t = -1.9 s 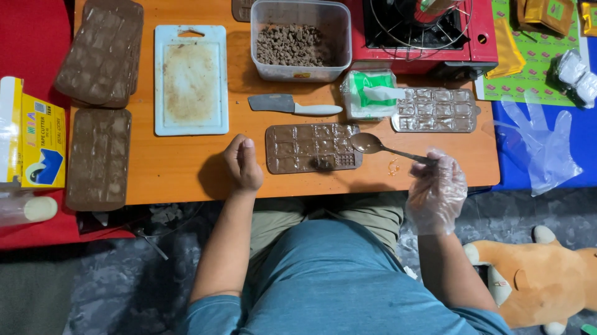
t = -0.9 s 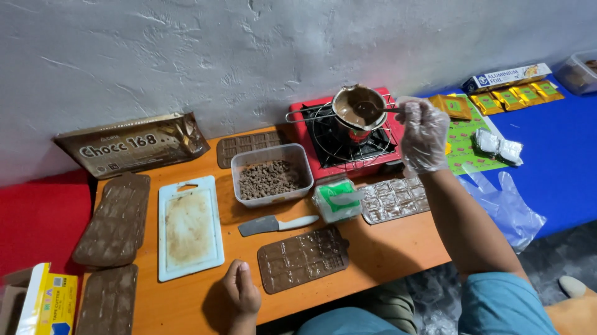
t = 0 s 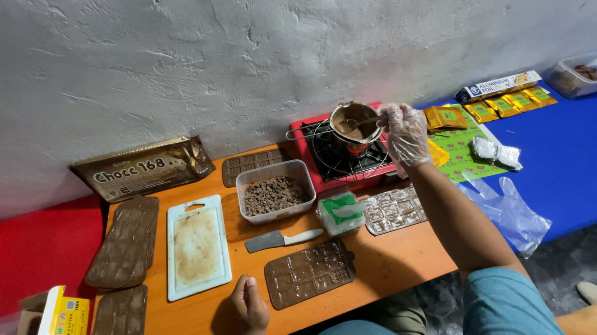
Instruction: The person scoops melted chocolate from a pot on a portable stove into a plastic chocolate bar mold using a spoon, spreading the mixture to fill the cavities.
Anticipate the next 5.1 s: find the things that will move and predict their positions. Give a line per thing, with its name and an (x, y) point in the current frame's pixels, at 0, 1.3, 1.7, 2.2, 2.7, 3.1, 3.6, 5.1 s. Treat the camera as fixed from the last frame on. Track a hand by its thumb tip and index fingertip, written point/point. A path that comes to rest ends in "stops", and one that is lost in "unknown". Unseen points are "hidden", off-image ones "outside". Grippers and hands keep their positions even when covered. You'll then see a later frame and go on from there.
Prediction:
metal spoon: (367, 121) (376, 109) (377, 111) (377, 190) (357, 284) (346, 293) stops
left hand: (249, 280)/(251, 299) (247, 279)/(249, 299) (247, 280)/(248, 299) (249, 286)/(250, 305) (250, 294)/(256, 310) (250, 290)/(256, 306) stops
right hand: (389, 107)/(380, 114) (409, 103)/(411, 107) (410, 105)/(413, 109) (431, 181)/(427, 179) (406, 282)/(402, 286) (383, 310)/(374, 304) (384, 314)/(375, 307) (375, 304)/(369, 300)

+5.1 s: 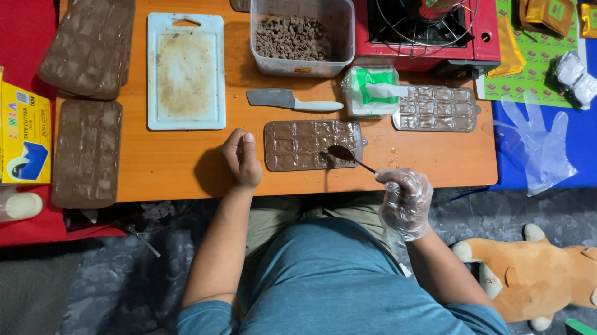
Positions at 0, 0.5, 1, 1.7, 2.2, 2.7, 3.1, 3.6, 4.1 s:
right hand: (385, 182)/(376, 178) (383, 181)/(373, 178) (385, 180)/(374, 180) (397, 180)/(384, 182) (408, 174)/(394, 177) (403, 172)/(390, 175) (397, 175)/(383, 176) (399, 175)/(387, 177) (400, 174)/(388, 178)

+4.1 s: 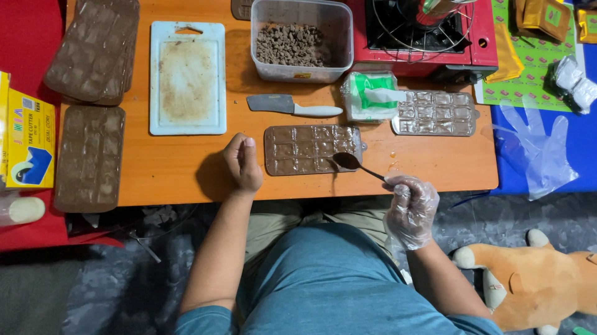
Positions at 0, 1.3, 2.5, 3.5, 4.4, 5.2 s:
metal spoon: (364, 168) (359, 167) (372, 165) (472, 85) outside outside
right hand: (399, 180)/(387, 184) (393, 179)/(382, 181) (405, 175)/(394, 179) (526, 99)/(522, 98) outside outside

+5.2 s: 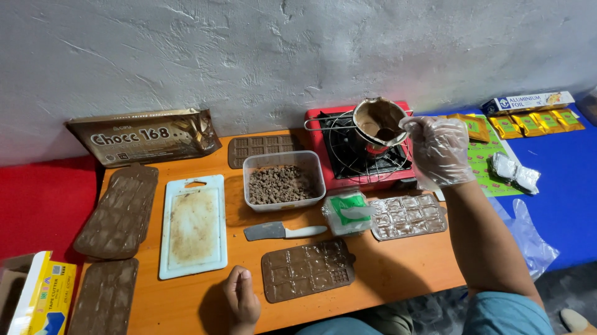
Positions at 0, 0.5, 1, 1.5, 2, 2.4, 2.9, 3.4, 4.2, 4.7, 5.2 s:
metal spoon: (395, 132) (389, 134) (382, 131) (388, 132) (381, 137) (379, 137) (375, 134) (383, 133) (379, 131) (390, 134) (387, 128)
left hand: (244, 273)/(246, 289) (246, 271)/(248, 286) (242, 277)/(244, 289) (239, 279)/(245, 288) (242, 278)/(243, 289) (243, 276)/(244, 287) (244, 279)/(244, 289) (241, 279)/(242, 290) (220, 191)/(224, 198) (223, 186)/(231, 199) (232, 185)/(238, 201)
right hand: (414, 123)/(404, 123) (405, 127)/(393, 124) (395, 126)/(387, 122) (397, 129)/(391, 128) (395, 130)/(385, 128) (395, 128)/(385, 126) (389, 131)/(382, 125) (393, 132)/(389, 132) (389, 130)/(382, 125) (396, 125)/(399, 125) (397, 114)/(398, 119)

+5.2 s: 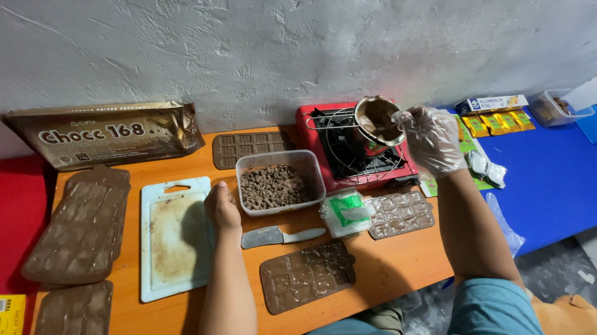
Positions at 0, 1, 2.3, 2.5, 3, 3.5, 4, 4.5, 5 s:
metal spoon: (390, 126) (386, 106) (394, 122) (384, 115) (381, 116) (380, 117) (385, 125) stops
right hand: (401, 112)/(400, 117) (403, 89)/(399, 91) (407, 98)/(409, 106) (395, 101)/(394, 107) (397, 97)/(391, 109) (393, 106)/(399, 116) (396, 109)/(401, 121) (400, 108)/(398, 123) (391, 108)/(389, 123)

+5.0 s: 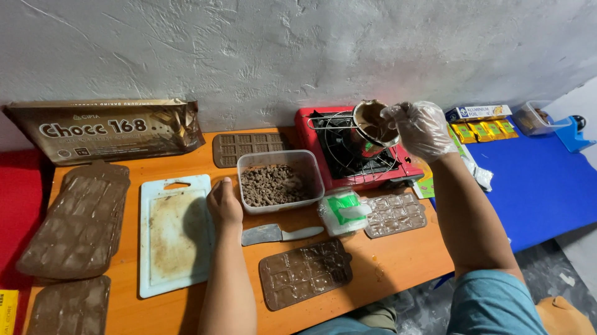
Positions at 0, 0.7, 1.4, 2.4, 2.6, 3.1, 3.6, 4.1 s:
right hand: (389, 109)/(386, 124) (395, 107)/(396, 119) (390, 106)/(384, 117) (389, 108)/(394, 119) (395, 111)/(395, 124) (392, 111)/(398, 122) (388, 113)/(391, 124) (387, 114)/(384, 122)

